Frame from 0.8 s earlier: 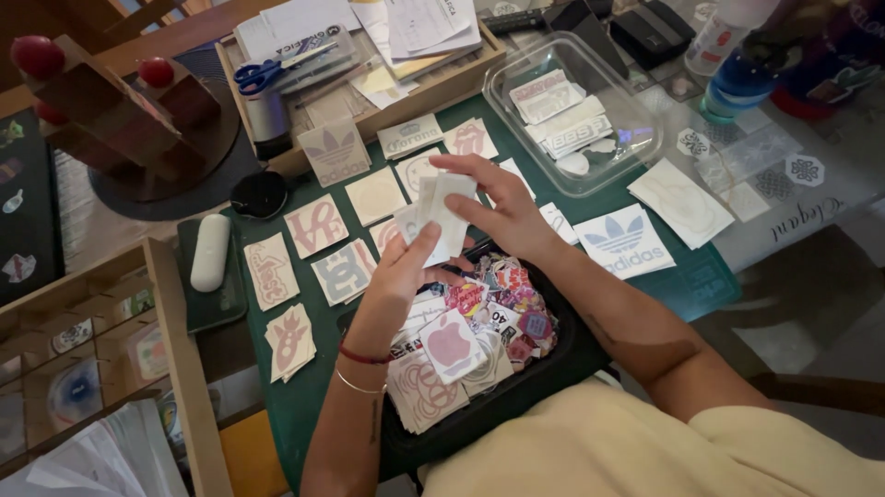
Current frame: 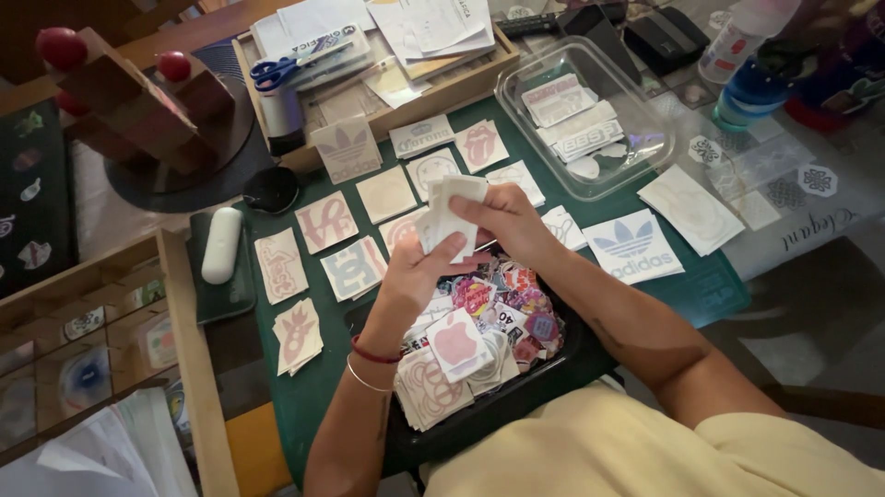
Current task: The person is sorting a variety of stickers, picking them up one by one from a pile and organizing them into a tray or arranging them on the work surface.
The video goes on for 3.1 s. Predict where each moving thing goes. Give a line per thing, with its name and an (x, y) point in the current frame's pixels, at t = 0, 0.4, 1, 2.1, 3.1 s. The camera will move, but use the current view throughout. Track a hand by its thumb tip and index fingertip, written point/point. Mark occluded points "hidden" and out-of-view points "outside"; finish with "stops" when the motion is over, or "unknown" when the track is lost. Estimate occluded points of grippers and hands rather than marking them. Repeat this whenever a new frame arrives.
stack of white stickers: (448, 218) (449, 219) (439, 213) (396, 203) (414, 205)
left hand: (465, 229)/(472, 211) (467, 235)/(474, 219) (452, 227)/(463, 215) (418, 207)/(439, 205) (434, 219)/(443, 201)
right hand: (459, 206)/(461, 222) (464, 191)/(472, 222) (448, 205)/(448, 168) (465, 189)/(470, 178) (457, 196)/(457, 180)

